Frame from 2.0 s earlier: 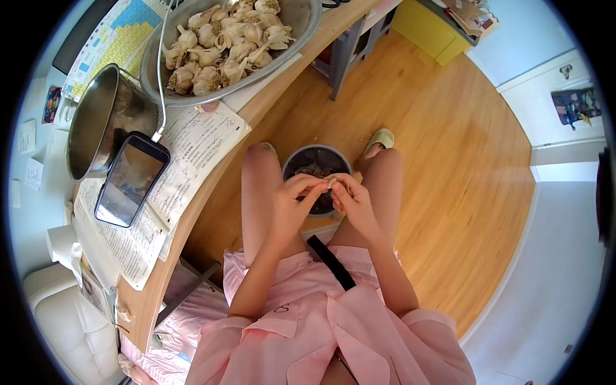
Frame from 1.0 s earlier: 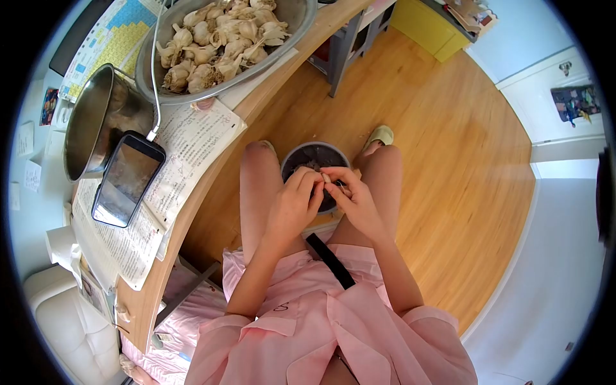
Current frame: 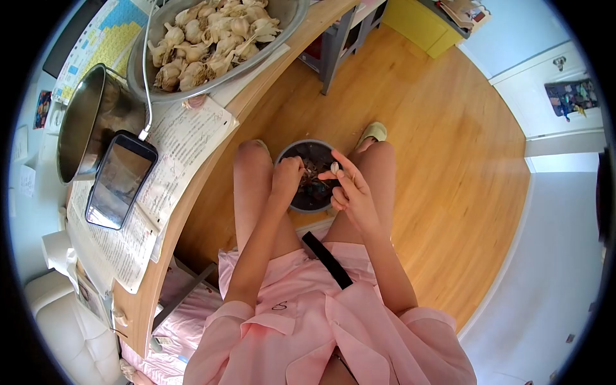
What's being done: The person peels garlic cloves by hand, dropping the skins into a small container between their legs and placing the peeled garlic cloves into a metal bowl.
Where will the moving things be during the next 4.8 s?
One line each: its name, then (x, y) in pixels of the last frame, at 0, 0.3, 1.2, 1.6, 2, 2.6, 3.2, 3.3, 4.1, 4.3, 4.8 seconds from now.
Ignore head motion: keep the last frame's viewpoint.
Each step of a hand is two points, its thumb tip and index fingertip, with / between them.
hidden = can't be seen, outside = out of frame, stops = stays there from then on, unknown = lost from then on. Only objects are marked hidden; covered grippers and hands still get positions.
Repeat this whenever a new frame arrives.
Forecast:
pale garlic clove: (335, 167) (334, 173) (330, 185) (328, 184) (323, 193) (334, 179) (326, 184) (326, 185) (328, 185) (331, 190) (332, 191)
left hand: (301, 169)/(299, 166) (313, 168)/(311, 166) (317, 193)/(321, 187) (316, 194)/(319, 186) (313, 181)/(315, 175) (301, 167)/(301, 167) (322, 187)/(326, 176) (322, 188)/(325, 178) (318, 189)/(319, 185) (321, 196)/(323, 189) (321, 194)/(323, 188)
right hand: (343, 171)/(334, 164) (342, 170)/(337, 168) (337, 184)/(339, 182) (335, 185)/(338, 182) (329, 191)/(333, 187) (339, 179)/(330, 174) (330, 186)/(322, 183) (330, 188)/(321, 185) (329, 189)/(329, 180) (331, 191)/(331, 186) (333, 195)/(332, 186)

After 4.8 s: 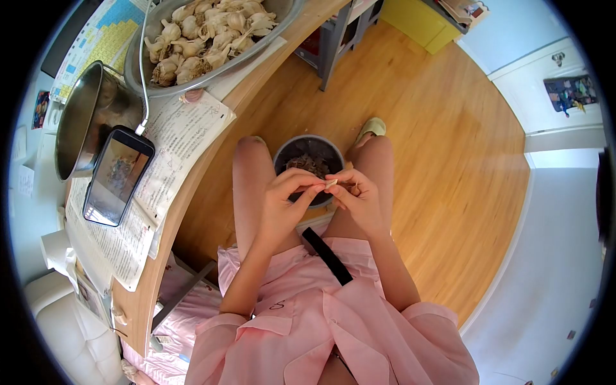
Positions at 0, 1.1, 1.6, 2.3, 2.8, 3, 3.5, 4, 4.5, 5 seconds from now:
purple-skinned garlic clove: (353, 190) (348, 193) (345, 194) (346, 192) (343, 193) (341, 193) hidden hidden hidden (344, 186)
left hand: (319, 187)/(321, 181) (310, 186)/(308, 182) (311, 185)/(312, 177) (315, 189)/(315, 178) (317, 191)/(308, 189) (317, 192)/(311, 185) (318, 192)/(314, 186) (319, 186)/(314, 185) (320, 191)/(314, 186) (316, 187)/(309, 188)

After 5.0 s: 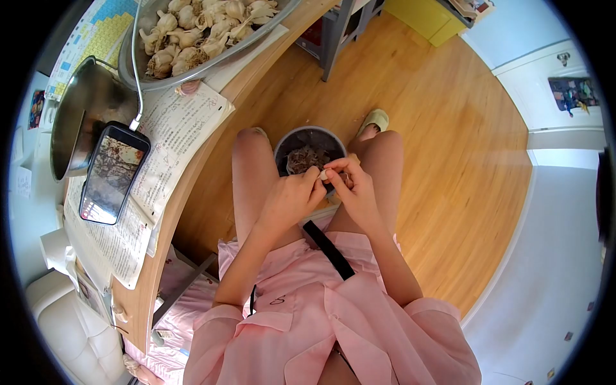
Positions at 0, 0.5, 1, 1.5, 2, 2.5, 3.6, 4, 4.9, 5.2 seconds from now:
pale garlic clove: (323, 175) (326, 175) (328, 171) (326, 170) (347, 174) (352, 179) (333, 206) stops
purple-skinned garlic clove: (347, 180) (348, 178) (349, 177) hidden hidden hidden hidden hidden (357, 202) (356, 202)
left hand: (319, 182)/(311, 182) (322, 182)/(314, 182) (321, 178)/(315, 177) (321, 174)/(315, 175) (308, 160)/(307, 154) (320, 159)/(318, 158) (322, 211)/(323, 205) (324, 209)/(321, 202) (318, 213)/(316, 203) (318, 209)/(316, 199)
right hand: (330, 173)/(329, 169) (332, 172)/(329, 170) (332, 172)/(327, 162) (330, 175)/(323, 165) (356, 170)/(343, 167) (361, 173)/(347, 176) (337, 202)/(334, 207) (344, 197)/(331, 209) (333, 208)/(333, 216) (332, 207)/(332, 215)

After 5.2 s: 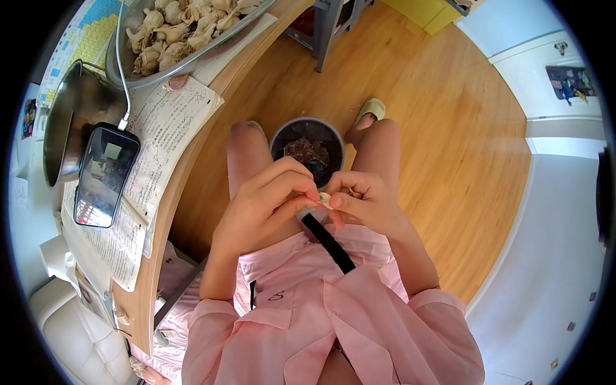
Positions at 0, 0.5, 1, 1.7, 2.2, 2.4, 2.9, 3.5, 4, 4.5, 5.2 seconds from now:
pale garlic clove: (325, 200) (323, 203) (326, 197) (326, 178) (323, 171) (324, 170) (326, 172) (330, 173) (329, 177) (326, 182) (326, 185)
purple-skinned garlic clove: (353, 193) (353, 191) (353, 187) hidden hidden hidden (349, 179) (354, 179) (358, 182) (356, 187) (356, 187)
left hand: (313, 201)/(311, 191) (309, 203)/(307, 195) (314, 199)/(313, 191) (308, 182)/(308, 172) (317, 179)/(320, 163) (316, 176)/(316, 165) (314, 174)/(314, 167) (317, 182)/(318, 174) (314, 182)/(315, 172) (315, 186)/(315, 178) (314, 189)/(315, 183)
right hand: (327, 199)/(328, 208) (325, 206)/(328, 208) (331, 193)/(329, 203) (340, 171)/(317, 175) (334, 172)/(316, 168) (333, 171)/(315, 166) (328, 175)/(326, 167) (332, 178)/(333, 169) (330, 180)/(330, 170) (327, 187)/(329, 180) (327, 190)/(329, 181)

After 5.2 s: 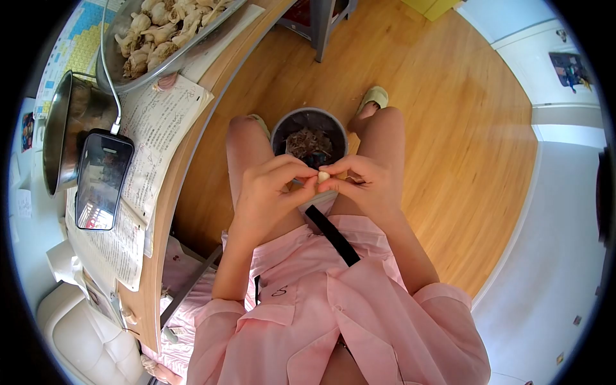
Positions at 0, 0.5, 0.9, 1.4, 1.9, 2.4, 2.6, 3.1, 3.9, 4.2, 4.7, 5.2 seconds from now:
pale garlic clove: (323, 176) (322, 173) (321, 175) (321, 175) (323, 169) (324, 168) (323, 170) (323, 160) (316, 149) (316, 151) hidden hidden
purple-skinned garlic clove: (355, 178) (356, 177) (356, 178) (358, 178) (360, 176) (359, 174) (356, 172) (355, 165) hidden hidden (40, 216) (258, 155)
left hand: (311, 181)/(311, 175) (312, 177)/(310, 169) (310, 178)/(308, 172) (309, 177)/(306, 171) (305, 171)/(302, 167) (319, 171)/(313, 164) (314, 171)/(312, 164) (300, 141)/(300, 139) (315, 141)/(311, 148) (313, 142)/(310, 146) (309, 137)/(308, 130) (302, 134)/(301, 129)
right hand: (325, 182)/(327, 172) (325, 180)/(325, 168) (328, 180)/(329, 171) (327, 177)/(326, 168) (330, 172)/(331, 163) (329, 175)/(333, 166) (326, 175)/(329, 166) (329, 157)/(324, 149) (320, 147)/(319, 150) (320, 148)/(318, 151) (38, 255)/(25, 233) (219, 103)/(195, 104)

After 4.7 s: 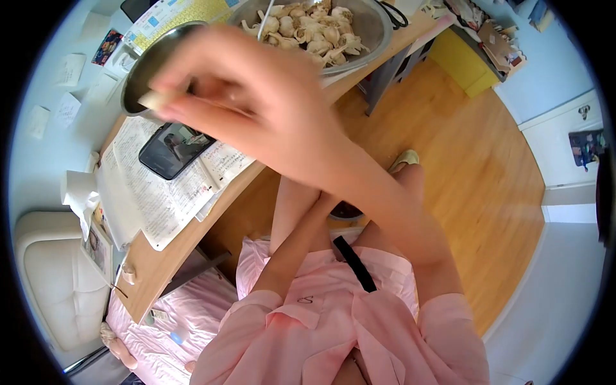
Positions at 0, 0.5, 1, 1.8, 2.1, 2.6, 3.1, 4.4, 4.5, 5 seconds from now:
purple-skinned garlic clove: (223, 93) (342, 168) (367, 186) (359, 183) (358, 183) (356, 185) (356, 188) (368, 177) (365, 180) (353, 181)
left hand: (355, 176)/(355, 170) (352, 171)/(351, 167) (367, 185)/(368, 181) (357, 179)/(358, 177) (355, 181)/(357, 179) (355, 185)/(357, 183) (353, 183)/(352, 185) (341, 173)/(342, 175) (339, 175)/(339, 176) (343, 184)/(346, 174)
right hand: (176, 120)/(175, 91) (348, 119)/(319, 112) (386, 171)/(377, 164) (361, 183)/(358, 181) (358, 187)/(358, 181) (358, 187)/(359, 183) (355, 190)/(356, 185) (373, 176)/(371, 169) (369, 176)/(366, 170) (362, 180)/(355, 178)

